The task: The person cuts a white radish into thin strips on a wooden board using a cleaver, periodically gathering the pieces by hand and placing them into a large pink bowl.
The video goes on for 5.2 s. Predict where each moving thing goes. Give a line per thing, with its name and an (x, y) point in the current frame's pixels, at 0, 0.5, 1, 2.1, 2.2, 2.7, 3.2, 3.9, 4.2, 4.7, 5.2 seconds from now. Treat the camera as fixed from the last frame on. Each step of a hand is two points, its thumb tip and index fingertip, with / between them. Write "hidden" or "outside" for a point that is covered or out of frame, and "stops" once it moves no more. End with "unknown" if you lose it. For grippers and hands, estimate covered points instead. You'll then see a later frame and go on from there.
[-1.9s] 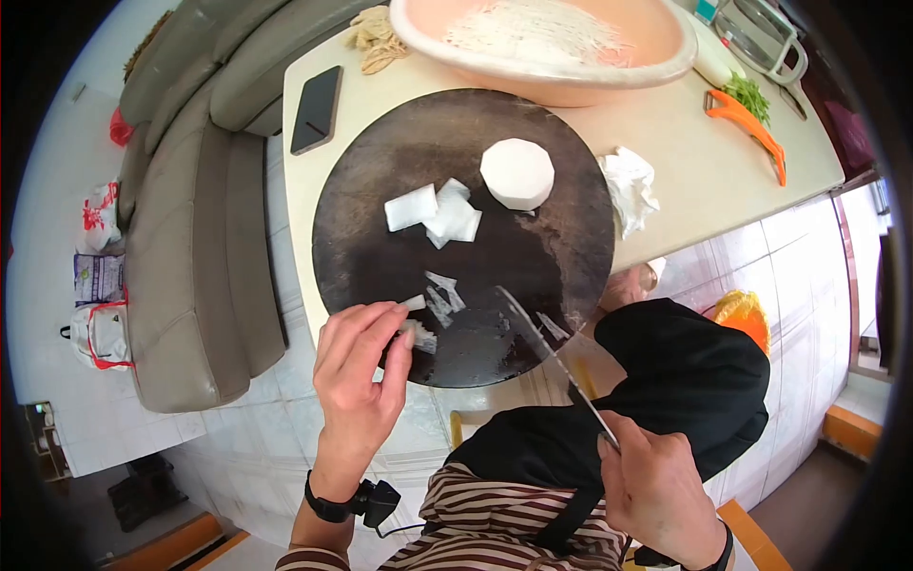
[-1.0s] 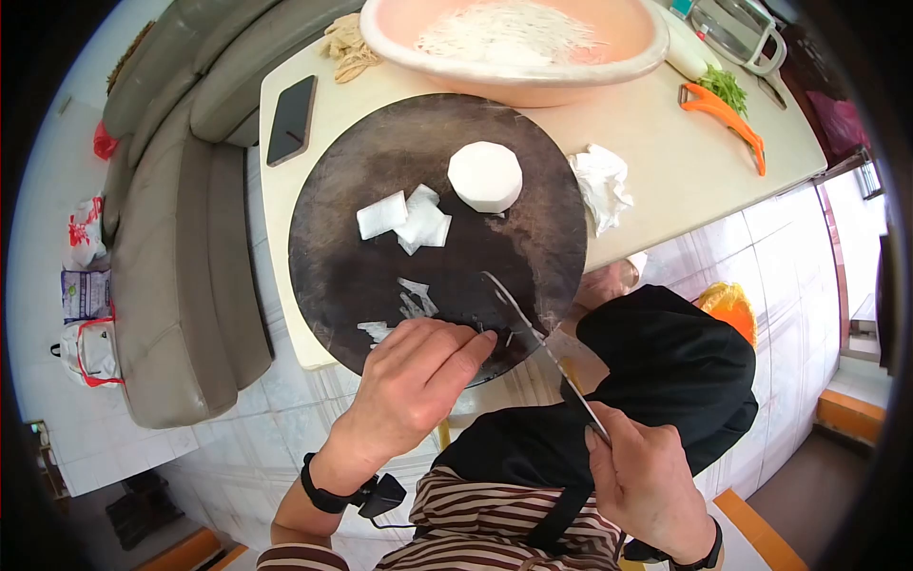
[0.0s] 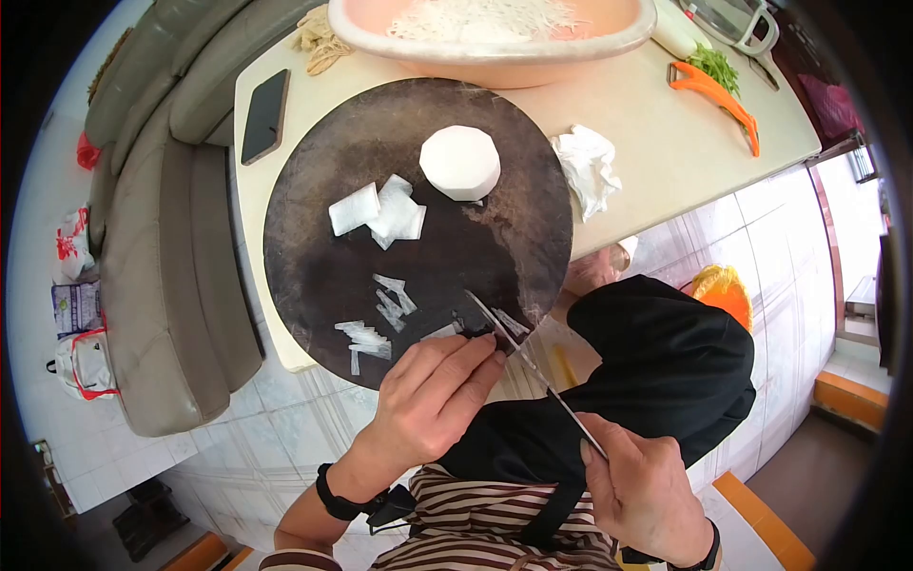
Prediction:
steel cleaver with black handle: (548, 385) (555, 413) (539, 408) (528, 405) (540, 392) (547, 414) (570, 382) (564, 381) (563, 381) (558, 389) (503, 417)
small thin radish slice: (442, 331) (442, 331) (442, 331) (442, 331) (442, 331) (449, 330) (442, 337) (426, 345) (425, 344) (425, 344) hidden
left hand: (480, 386)/(492, 360) (469, 395)/(480, 367) (466, 395)/(475, 375) (465, 395)/(480, 369) (468, 393)/(481, 367) (435, 368)/(444, 344) (408, 355)/(433, 329) (412, 383)/(425, 360) (410, 400)/(424, 378) (402, 386)/(417, 359) (410, 382)/(418, 353)
right hand: (589, 453)/(580, 425) (615, 479)/(600, 440) (614, 469)/(595, 430) (592, 474)/(584, 440) (600, 469)/(592, 436) (612, 484)/(600, 458) (616, 448)/(609, 428) (609, 458)/(606, 426) (609, 457)/(606, 423) (602, 464)/(593, 440) (569, 492)/(553, 452)

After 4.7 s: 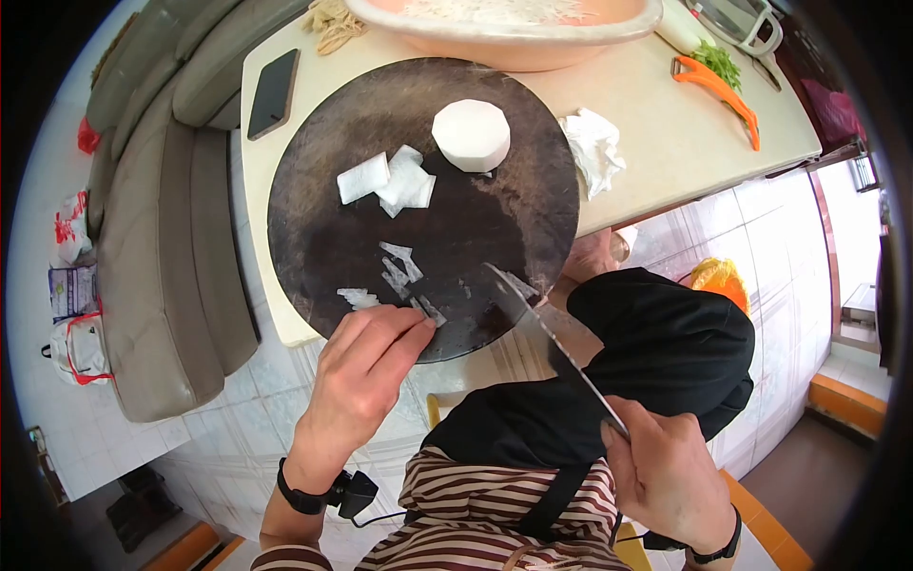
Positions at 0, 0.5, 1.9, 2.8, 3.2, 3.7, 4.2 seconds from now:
steel cleaver with black handle: (565, 360) (508, 388) (487, 382) (489, 377) (486, 390) (490, 394) (472, 378)
right hand: (609, 437)/(601, 412) (577, 467)/(560, 423) (545, 466)/(534, 438) (530, 461)/(527, 434) (534, 478)/(527, 449) (534, 483)/(528, 460) (506, 461)/(517, 450)

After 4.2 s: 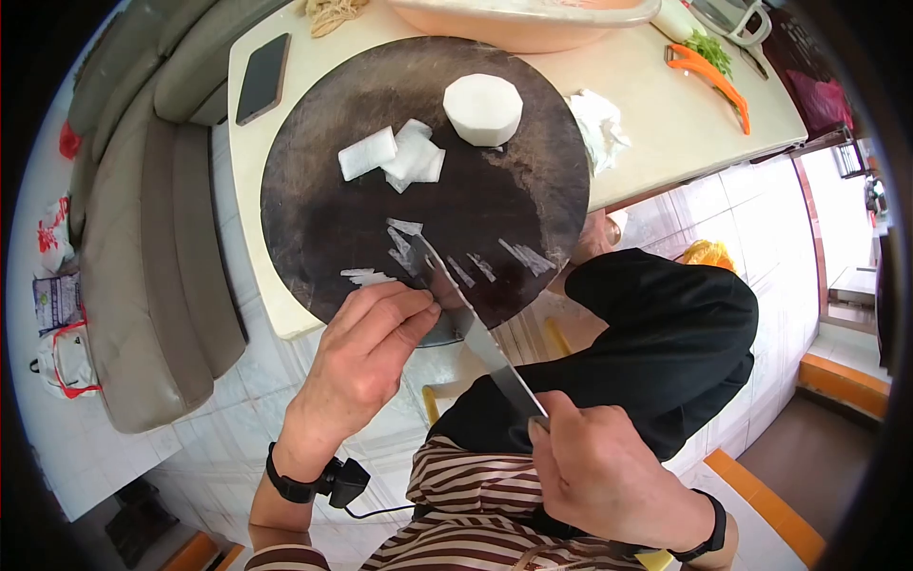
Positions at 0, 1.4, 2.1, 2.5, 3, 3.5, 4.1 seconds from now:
steel cleaver with black handle: (494, 357) (589, 323) (555, 360) (569, 354) (554, 369) (528, 354) (534, 345)
left hand: (415, 338)/(429, 312) (374, 323)/(377, 300) (430, 337)/(457, 303) (445, 337)/(465, 298) (444, 340)/(466, 301) (445, 343)/(453, 316) (453, 336)/(468, 298)
right hand: (535, 442)/(546, 429) (611, 404)/(617, 417) (588, 434)/(591, 422) (605, 426)/(604, 417) (615, 438)/(608, 409) (604, 419)/(593, 390) (598, 415)/(590, 393)

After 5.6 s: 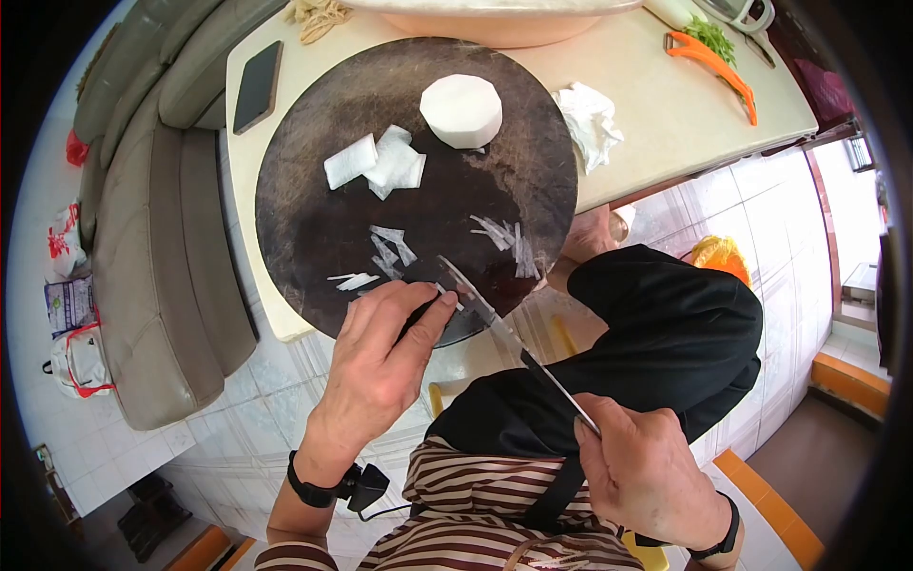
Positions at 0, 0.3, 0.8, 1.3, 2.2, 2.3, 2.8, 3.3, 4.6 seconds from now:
steel cleaver with black handle: (528, 360) (538, 357) (527, 364) (520, 364) (544, 279) (555, 271) (523, 302) (563, 312) (630, 313)
left hand: (426, 335)/(450, 297) (426, 335)/(450, 292) (427, 340)/(449, 301) (428, 340)/(446, 301) (420, 326)/(432, 299) (416, 322)/(418, 283) (434, 292)/(435, 240) (426, 292)/(431, 232) (455, 257)/(465, 196)
right hand: (582, 432)/(576, 408) (586, 432)/(580, 408) (591, 442)/(583, 419) (585, 444)/(578, 420) (577, 374)/(584, 384) (590, 363)/(596, 390) (570, 382)/(578, 410) (599, 389)/(597, 407) (648, 381)/(642, 402)

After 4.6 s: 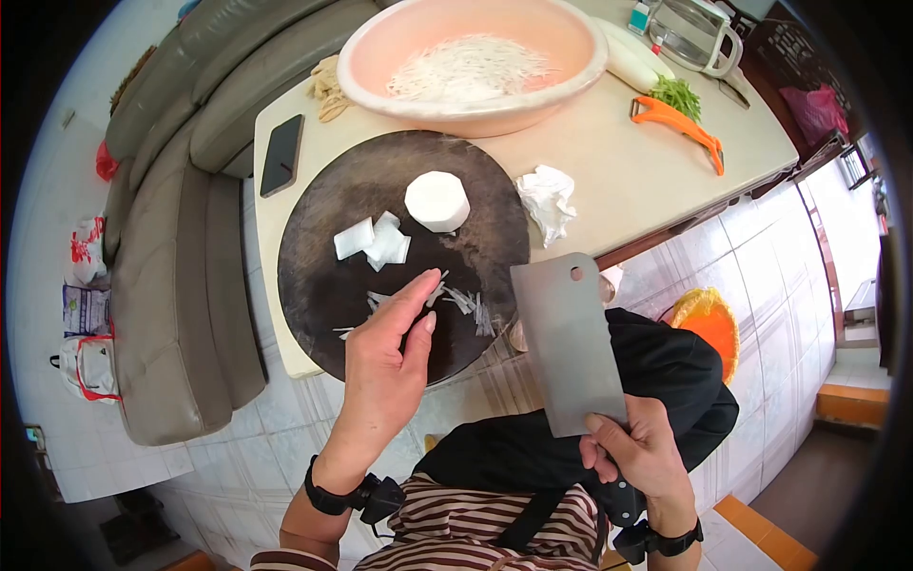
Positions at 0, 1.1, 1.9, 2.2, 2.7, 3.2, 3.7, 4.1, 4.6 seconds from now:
steel cleaver with black handle: (573, 363) (536, 366) (495, 365) (521, 356) (557, 293) (514, 64) (469, 60) (492, 96) (554, 112)
bunch of thin radish strips: (469, 305) (469, 305) (458, 311) (483, 301) (507, 223) (474, 39) (433, 40) (444, 67) hidden
left hand: (426, 318)/(433, 272) (423, 315)/(435, 265) (421, 315)/(427, 278) (422, 313)/(430, 271) (360, 327)/(351, 295) (338, 319)/(327, 293) (299, 204)/(286, 145) (478, 165)/(468, 85) (493, 147)/(477, 75)
right hand: (591, 420)/(586, 438) (547, 418)/(540, 437) (510, 412)/(506, 432) (532, 405)/(528, 426) (577, 353)/(569, 378) (536, 108)/(535, 130) (485, 97)/(484, 118) (516, 140)/(513, 158) (586, 149)/(570, 156)

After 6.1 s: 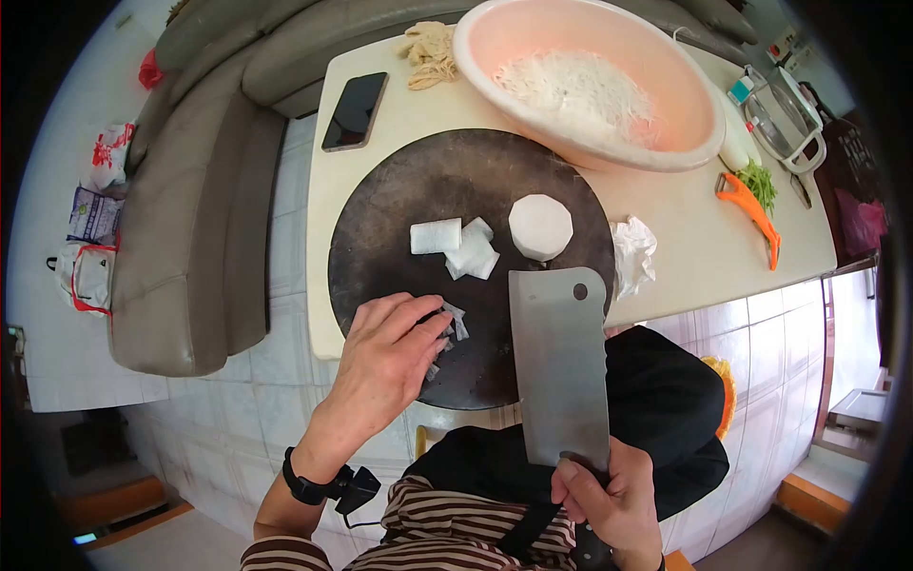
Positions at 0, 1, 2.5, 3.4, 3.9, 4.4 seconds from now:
steel cleaver with black handle: (564, 388) (544, 398) (521, 397) (510, 387) (532, 402) (534, 395)
left hand: (437, 346)/(447, 317) (462, 361)/(467, 347) (470, 390)/(471, 377) (469, 390)/(472, 377) (478, 379)/(482, 366) (470, 367)/(473, 347)
right hand: (566, 467)/(561, 474) (544, 481)/(551, 478) (590, 455)/(581, 418) (581, 455)/(569, 419) (585, 471)/(578, 444) (584, 460)/(578, 438)

